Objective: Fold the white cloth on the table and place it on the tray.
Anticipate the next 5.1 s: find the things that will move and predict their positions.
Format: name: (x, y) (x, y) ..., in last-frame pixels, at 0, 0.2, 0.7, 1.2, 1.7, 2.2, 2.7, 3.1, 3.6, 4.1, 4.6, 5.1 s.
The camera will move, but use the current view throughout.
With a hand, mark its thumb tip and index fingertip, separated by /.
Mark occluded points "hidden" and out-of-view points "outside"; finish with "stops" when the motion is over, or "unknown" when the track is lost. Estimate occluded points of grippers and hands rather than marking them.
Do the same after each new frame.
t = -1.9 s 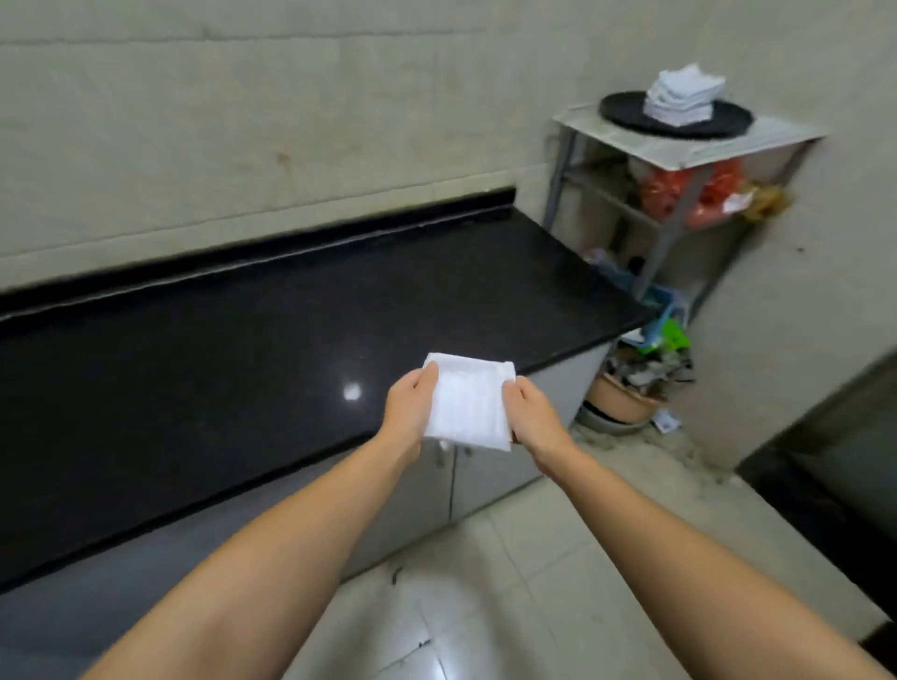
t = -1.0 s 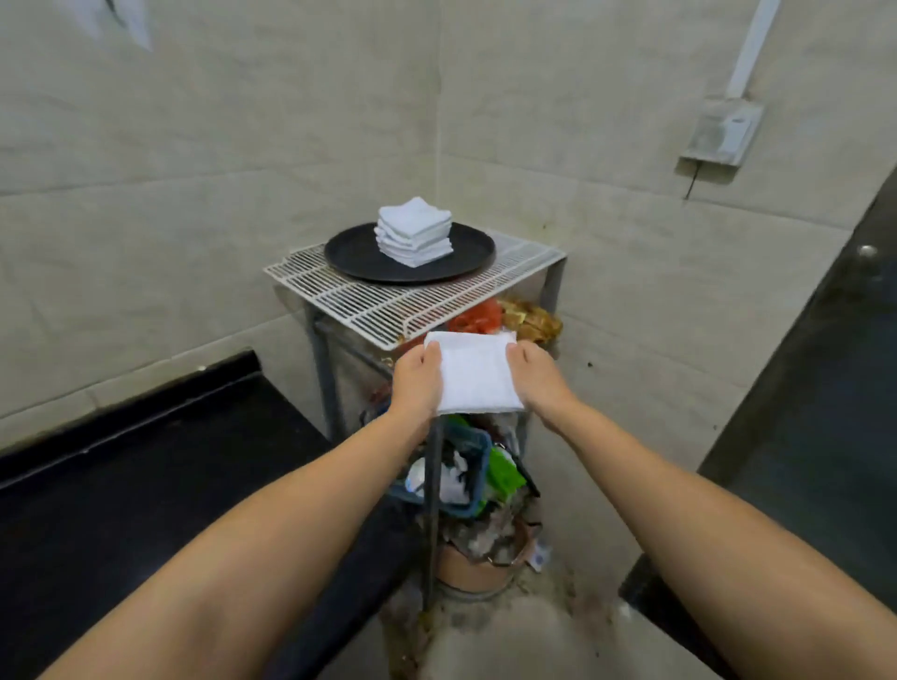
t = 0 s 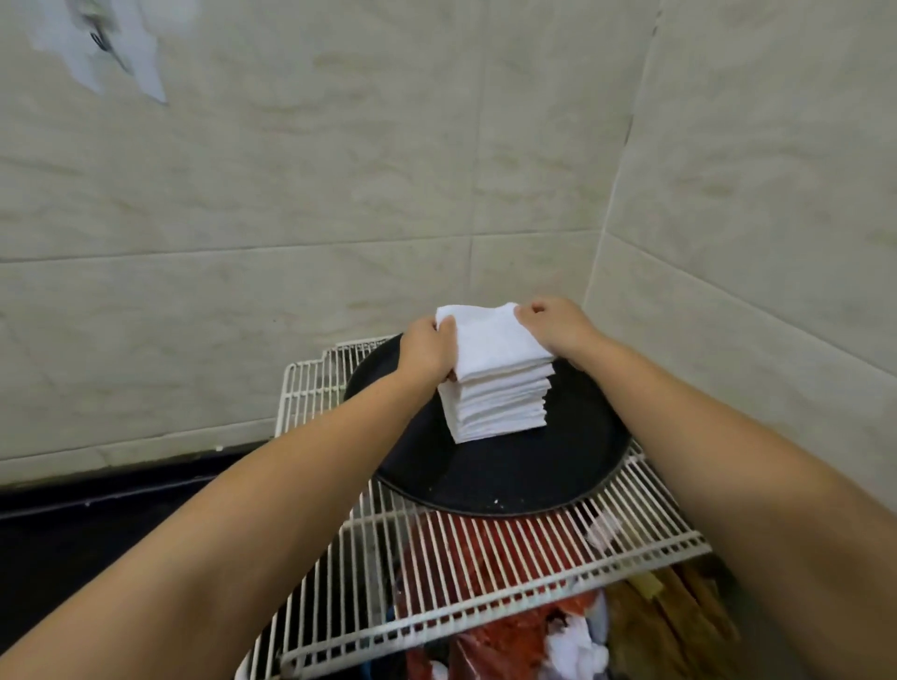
left hand: (445, 318)/(450, 342) (450, 328)/(453, 350) (374, 324)/(374, 359) outside unknown
right hand: (518, 309)/(536, 326) (527, 317)/(541, 337) (491, 277)/(491, 280) outside unknown

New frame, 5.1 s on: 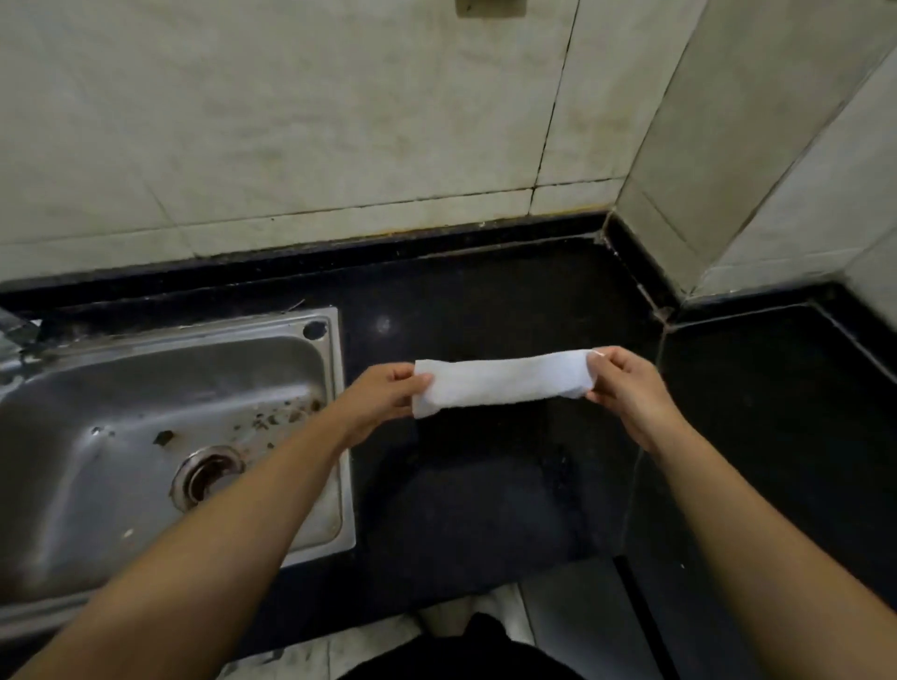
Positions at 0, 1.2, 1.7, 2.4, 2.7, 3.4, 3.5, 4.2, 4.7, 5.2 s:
white cloth: (502, 380) (476, 437) (484, 441) (525, 428) (527, 426) (513, 425) (520, 415) (636, 630) hidden hidden
left hand: (429, 379)/(439, 377) (411, 424)/(414, 399) (407, 437)/(408, 431) (522, 381)/(526, 382) (526, 380)/(515, 367) (485, 410)/(483, 412) (488, 401)/(489, 403) (625, 552)/(615, 577) outside unknown
right hand: (587, 357)/(579, 361) (526, 395)/(525, 372) (426, 528)/(428, 512) (565, 427)/(562, 420) (575, 422)/(575, 408) (533, 417)/(541, 418) (538, 406)/(543, 409) (704, 643)/(668, 643) unknown

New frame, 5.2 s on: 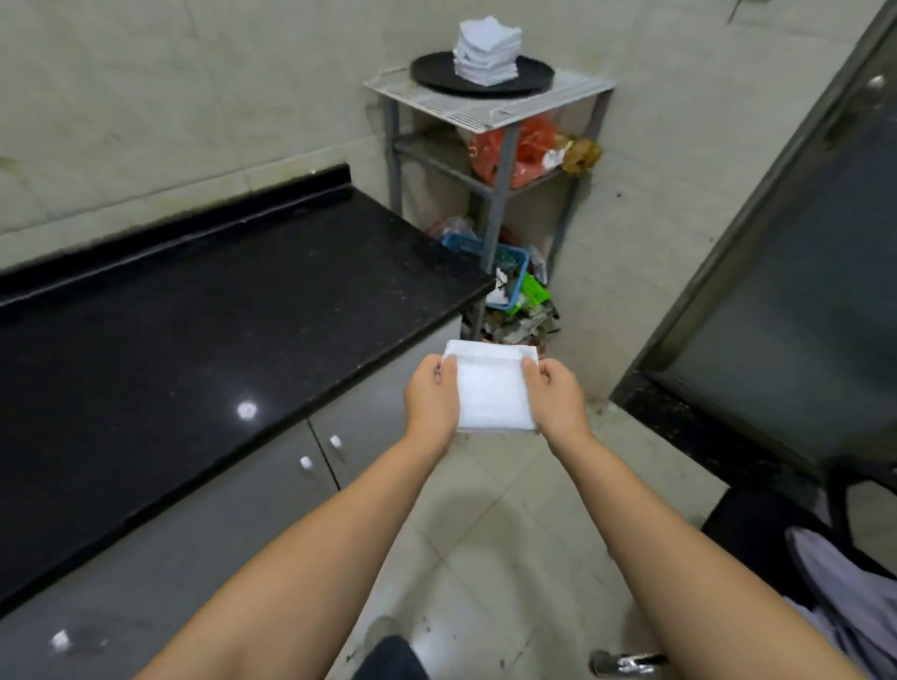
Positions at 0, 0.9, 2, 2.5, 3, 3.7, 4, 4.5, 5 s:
white cloth: (492, 386) (533, 31) (503, 15) (512, 9) hidden hidden hidden hidden hidden
left hand: (447, 357)/(451, 380) (504, 10)/(505, 29) (461, 27)/(471, 35) (420, 7)/(421, 32) (320, 306)/(311, 330) outside unknown
right hand: (528, 359)/(535, 386) (550, 18)/(560, 38) (490, 17)/(507, 20) outside/(433, 3) (309, 286)/(303, 292) outside unknown

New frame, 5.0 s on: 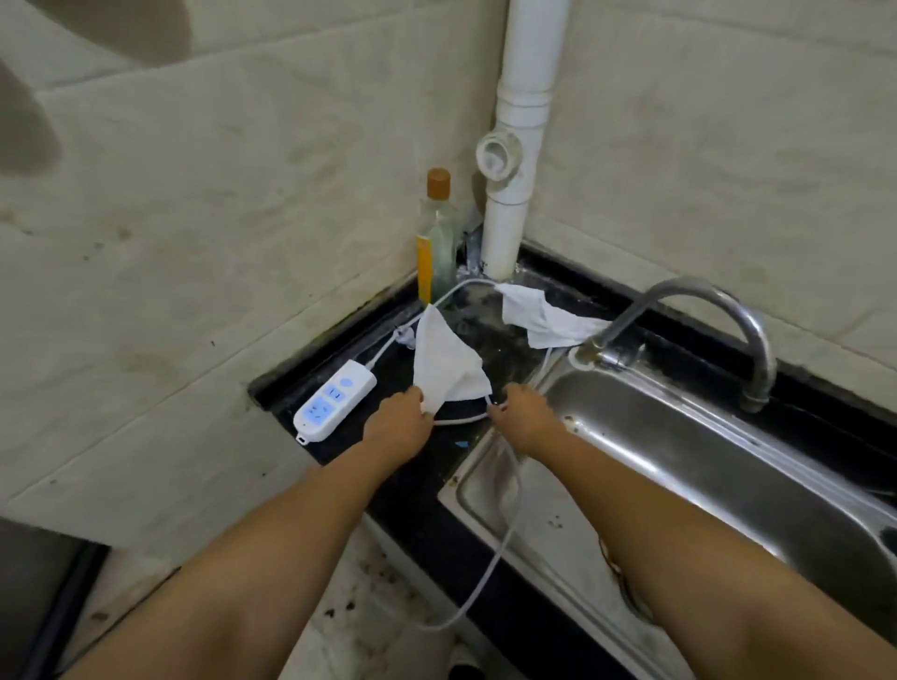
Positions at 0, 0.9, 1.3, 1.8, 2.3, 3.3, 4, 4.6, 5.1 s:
white cloth: (447, 363) (479, 353) (591, 465) outside outside outside outside outside outside
left hand: (428, 410)/(417, 402) (415, 349)/(416, 353) (543, 413)/(547, 424) outside outside outside outside outside outside
right hand: (489, 404)/(503, 402) (538, 349)/(534, 351) (677, 447)/(660, 459) outside outside outside outside outside outside

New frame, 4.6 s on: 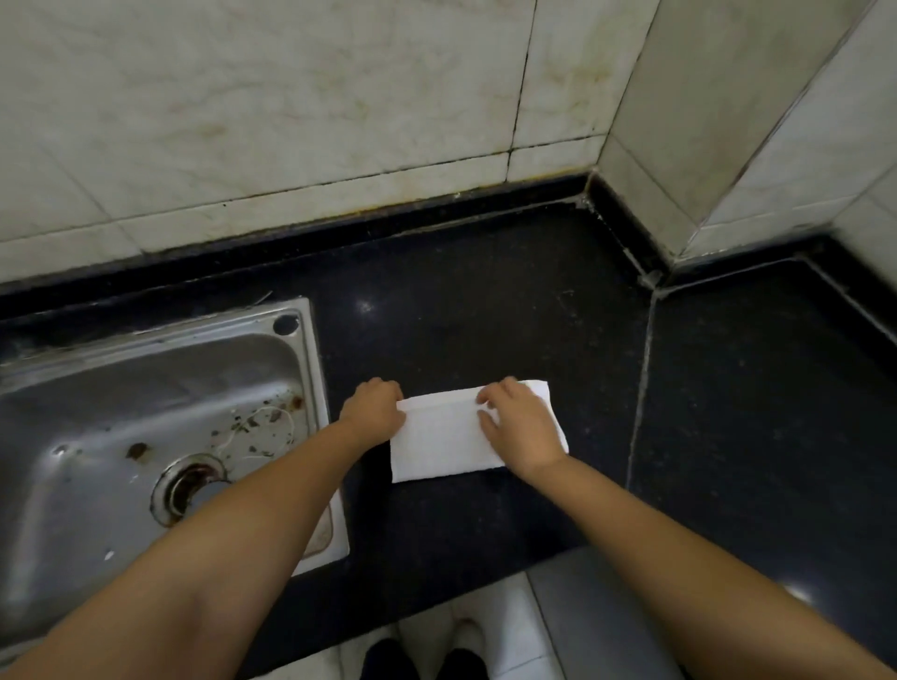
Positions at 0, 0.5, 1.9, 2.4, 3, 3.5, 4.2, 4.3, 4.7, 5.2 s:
white cloth: (469, 430) (479, 428) (513, 421) (556, 406) outside hidden hidden hidden hidden hidden
left hand: (397, 408)/(397, 400) (406, 406)/(403, 402) (490, 404)/(468, 403) (530, 381)/(529, 378) outside unknown
right hand: (482, 403)/(481, 391) (400, 472)/(410, 464) (532, 406)/(557, 399) (583, 408)/(584, 402) outside unknown

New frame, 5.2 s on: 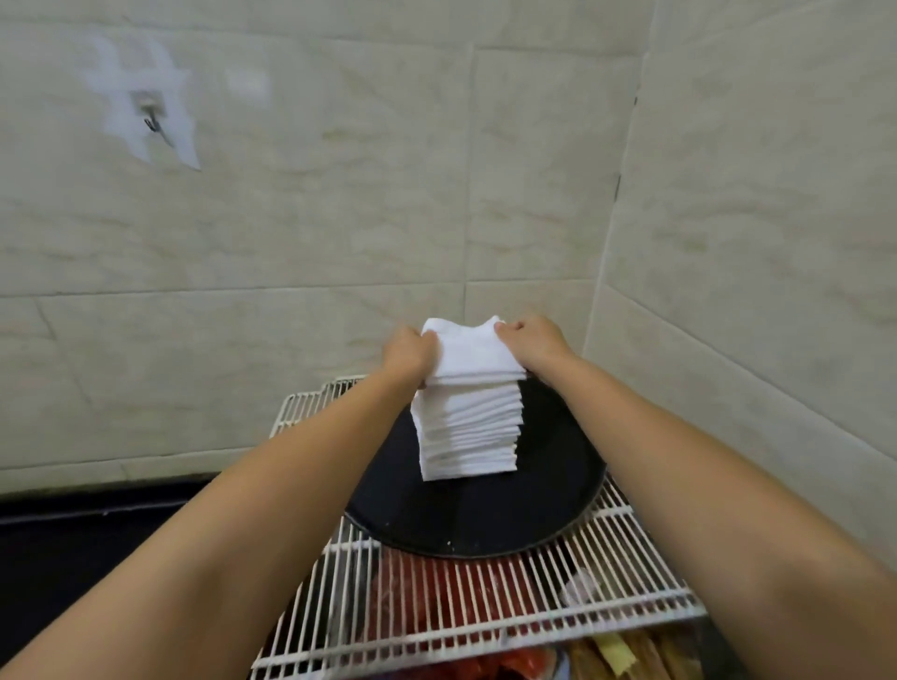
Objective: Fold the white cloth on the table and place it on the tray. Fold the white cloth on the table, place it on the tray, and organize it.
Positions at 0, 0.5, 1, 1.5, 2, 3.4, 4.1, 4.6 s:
white cloth: (469, 351) (469, 365) (441, 386) hidden hidden hidden hidden hidden
left hand: (426, 335)/(434, 357) (414, 343)/(415, 382) (104, 450)/(92, 471) unknown
right hand: (500, 325)/(517, 346) (506, 325)/(519, 351) (157, 396)/(185, 407) unknown

